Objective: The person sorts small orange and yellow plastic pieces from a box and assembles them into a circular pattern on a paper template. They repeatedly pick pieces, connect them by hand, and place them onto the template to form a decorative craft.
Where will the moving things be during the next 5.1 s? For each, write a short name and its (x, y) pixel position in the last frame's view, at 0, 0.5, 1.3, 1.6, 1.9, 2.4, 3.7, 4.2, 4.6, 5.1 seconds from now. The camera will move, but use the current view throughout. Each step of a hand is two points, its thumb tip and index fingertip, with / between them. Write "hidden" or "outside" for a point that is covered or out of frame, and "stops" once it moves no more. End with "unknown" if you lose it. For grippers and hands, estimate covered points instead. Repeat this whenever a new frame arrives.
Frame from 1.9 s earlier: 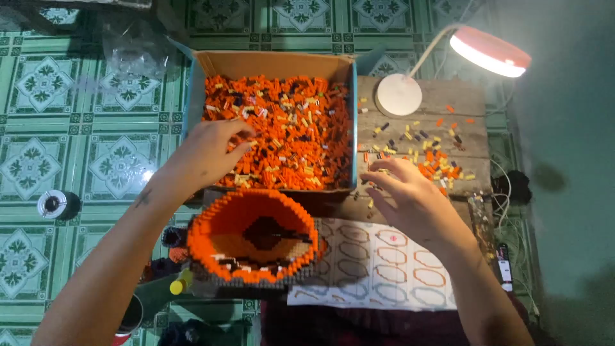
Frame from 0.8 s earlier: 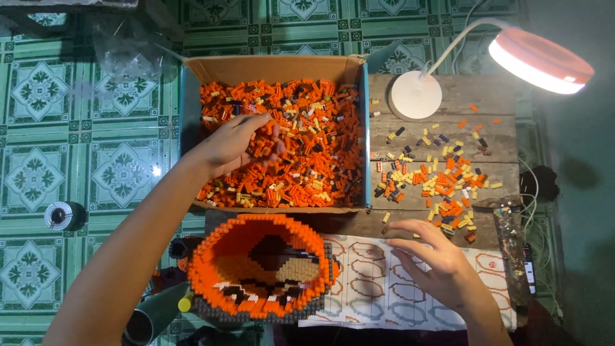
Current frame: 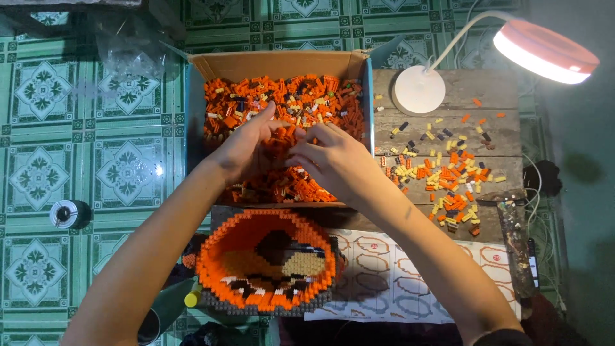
handful of mostly orange bricks: (280, 142) (276, 141) (277, 135) (277, 130) (274, 135) (322, 158) hidden hidden hidden hidden
left hand: (270, 103)/(301, 129) (280, 99)/(309, 130) (266, 94)/(295, 124) (264, 95)/(293, 125) (265, 98)/(299, 129) (339, 137)/(342, 151) (342, 162)/(345, 154) (317, 177)/(317, 163) (262, 117)/(267, 115) (290, 159)/(294, 150)
right hand: (295, 158)/(295, 154) (292, 151)/(293, 148) (272, 155)/(273, 154) (269, 157)/(272, 153) (279, 156)/(280, 155) (414, 276)/(413, 269) (423, 287)/(422, 282) (423, 287)/(423, 281) (422, 287)/(423, 280) (418, 288)/(417, 277)

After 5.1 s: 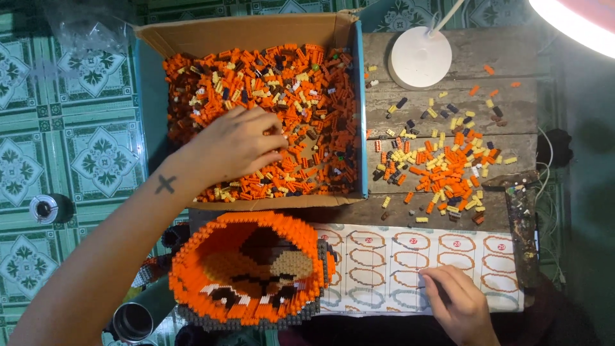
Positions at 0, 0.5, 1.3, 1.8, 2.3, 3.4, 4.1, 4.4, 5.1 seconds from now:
left hand: (278, 152)/(283, 141) (262, 136)/(265, 129) (242, 105)/(247, 104) (243, 103)/(249, 102) (225, 88)/(246, 85) (269, 137)/(266, 129) (268, 132)/(269, 122) (252, 124)/(262, 121) (231, 91)/(241, 84)
right hand: (425, 285)/(424, 273) (378, 232)/(364, 213) (234, 190)/(251, 166) (231, 176)/(251, 184) (253, 93)/(247, 126) (278, 50)/(268, 104) (279, 52)/(265, 103) (277, 56)/(259, 98) (278, 113)/(253, 95)

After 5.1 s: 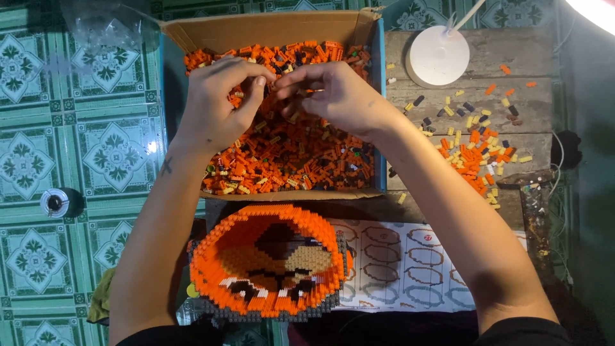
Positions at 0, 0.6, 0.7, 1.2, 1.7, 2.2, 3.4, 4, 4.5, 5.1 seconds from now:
left hand: (261, 83)/(270, 76) (273, 153)/(268, 144) (277, 153)/(269, 140) (256, 149)/(251, 142) (256, 151)/(257, 151) (243, 126)/(246, 144) (267, 146)/(257, 163) (263, 142)/(265, 140) (261, 133)/(260, 140) (254, 112)/(253, 115)
right hand: (304, 106)/(279, 88) (320, 136)/(307, 134) (317, 135)/(306, 135) (301, 126)/(300, 131) (300, 112)/(301, 134) (309, 124)/(295, 125) (306, 128)/(303, 127) (275, 125)/(288, 127) (281, 109)/(284, 117) (274, 101)/(274, 95)

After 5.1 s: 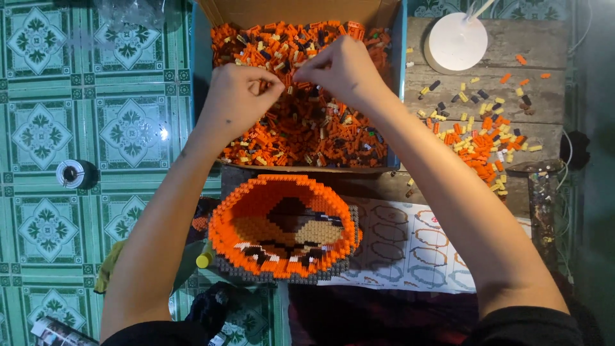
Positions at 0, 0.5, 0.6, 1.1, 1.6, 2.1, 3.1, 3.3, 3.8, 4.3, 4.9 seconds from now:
small bunch of orange bricks: hidden (331, 74) (336, 62) hidden hidden hidden hidden hidden hidden (473, 97) (482, 150)
left hand: (280, 84)/(278, 88) (279, 66)/(283, 68) (259, 45)/(263, 59) (263, 139)/(262, 138) (249, 110)/(249, 130) (251, 112)/(252, 131) (256, 114)/(247, 152) (248, 126)/(238, 162) (246, 148)/(245, 147) (291, 165)/(292, 159) (468, 151)/(463, 144)
right hand: (300, 75)/(300, 69) (311, 54)/(320, 65) (331, 43)/(327, 56) (289, 114)/(287, 121) (281, 124)/(281, 125) (276, 111)/(275, 124) (269, 120)/(287, 136) (275, 136)/(277, 127) (278, 146)/(275, 133) (421, 131)/(435, 104) (474, 159)/(480, 149)

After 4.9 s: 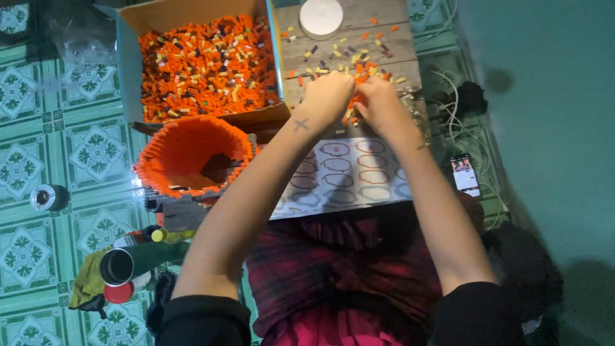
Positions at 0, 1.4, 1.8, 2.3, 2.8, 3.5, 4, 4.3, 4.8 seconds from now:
small orange brick piece: hidden (346, 186) hidden hidden hidden (351, 153) stops
small orange brick piece: hidden hidden hidden hidden hidden (348, 200) (352, 209) (356, 207) (367, 216)
left hand: (343, 96)/(340, 93) (345, 185)/(348, 178) (332, 173)/(336, 168) (325, 127)/(327, 124) (320, 108)/(320, 101) (347, 208)/(347, 192) (346, 215)/(350, 199) (351, 214)/(355, 199) (365, 218)/(364, 206)
right hand: (358, 106)/(358, 96) (350, 186)/(352, 176) (361, 180)/(359, 175) (358, 180)/(357, 174) (357, 183)/(358, 173) (349, 209)/(352, 197) (351, 213)/(354, 207) (356, 211)/(358, 207) (367, 226)/(371, 218)

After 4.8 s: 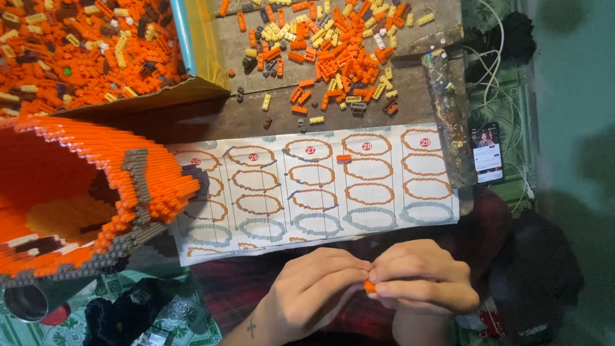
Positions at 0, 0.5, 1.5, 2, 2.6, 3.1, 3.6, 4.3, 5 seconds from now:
small orange brick piece: (343, 159) (343, 159) (343, 159) (340, 170) (335, 186) hidden hidden (349, 204) (346, 203)
small orange brick piece: (370, 286) (366, 281) (326, 178) hidden hidden hidden hidden hidden hidden
small orange brick: hidden hidden hidden hidden hidden hidden (399, 172) (376, 200) (390, 203)
left hand: (366, 289)/(366, 274) (360, 285)/(363, 272) (321, 183)/(331, 173) (320, 127)/(325, 131) (333, 189)/(335, 189) (329, 200)/(331, 189) (331, 203)/(336, 192) (344, 216)/(345, 205) (336, 212)/(342, 200)
right hand: (368, 300)/(377, 290) (369, 293)/(372, 283) (370, 222)/(370, 221) (369, 216)/(366, 214) (362, 144)/(357, 147) (360, 97)/(351, 91) (397, 180)/(397, 163) (378, 211)/(377, 199) (392, 217)/(393, 206)

